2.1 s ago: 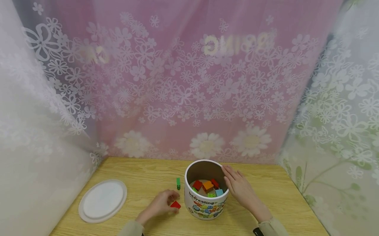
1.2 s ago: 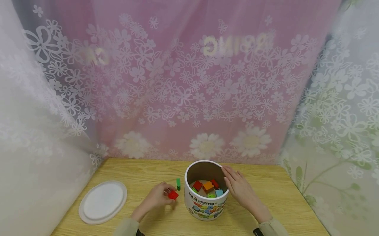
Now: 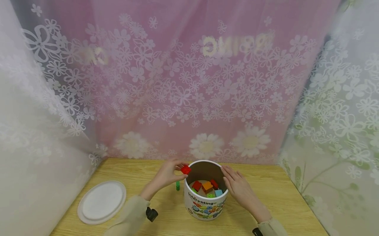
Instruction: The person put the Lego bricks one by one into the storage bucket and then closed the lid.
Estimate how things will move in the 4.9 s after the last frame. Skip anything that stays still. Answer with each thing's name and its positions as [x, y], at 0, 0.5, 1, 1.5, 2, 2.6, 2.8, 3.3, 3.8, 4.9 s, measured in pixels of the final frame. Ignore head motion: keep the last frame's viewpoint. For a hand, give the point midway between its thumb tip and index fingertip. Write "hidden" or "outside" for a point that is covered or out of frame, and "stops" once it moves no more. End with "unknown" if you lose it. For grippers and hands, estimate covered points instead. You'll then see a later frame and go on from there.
red Lego brick: [186, 170] [198, 169] [201, 174] [202, 194] stops
green Lego brick: [178, 186] [178, 186] [178, 186] [178, 186] [178, 186] [178, 186] [178, 186] [178, 186] [177, 182] [176, 171]
left hand: [192, 170] [204, 170] [207, 175] [208, 172] [204, 165] [190, 162] [187, 165] [184, 174] [184, 183] [183, 171]

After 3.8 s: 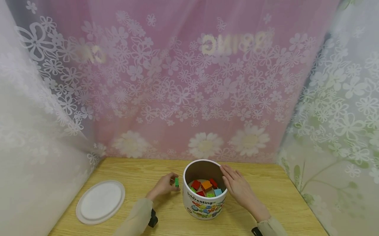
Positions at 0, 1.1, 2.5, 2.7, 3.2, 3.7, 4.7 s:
green Lego brick: [176, 182] [175, 171] [197, 167] [199, 168] [201, 171] [199, 188] [199, 188]
left hand: [184, 182] [182, 171] [203, 167] [205, 169] [207, 172] [206, 167] [194, 164]

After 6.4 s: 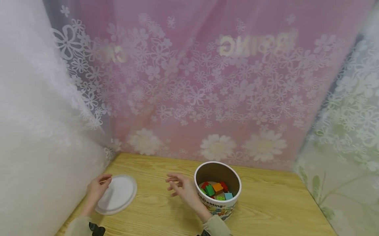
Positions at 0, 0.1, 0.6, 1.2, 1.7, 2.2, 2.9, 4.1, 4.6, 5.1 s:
round white bucket lid: [115, 194] [115, 194] [115, 194] [116, 194] [117, 193] [131, 193] [141, 193] [143, 174] [154, 166] [174, 161]
left hand: [116, 177] [111, 179] [102, 186] [106, 188] [105, 188] [118, 187] [128, 188] [129, 168] [141, 159] [158, 153]
right hand: [172, 178] [172, 179] [170, 184] [169, 186] [168, 187] [165, 191] [165, 190] [169, 171] [181, 163] [201, 160]

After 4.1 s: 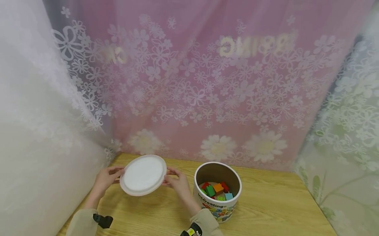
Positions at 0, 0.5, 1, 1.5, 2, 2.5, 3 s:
round white bucket lid: [143, 175] [155, 167] [174, 162] [195, 163] [205, 166] [213, 167] [214, 161]
left hand: [129, 168] [141, 159] [159, 153] [177, 154] [188, 157] [195, 160] [195, 154]
right hand: [169, 171] [181, 164] [201, 161] [222, 162] [233, 166] [242, 170] [243, 166]

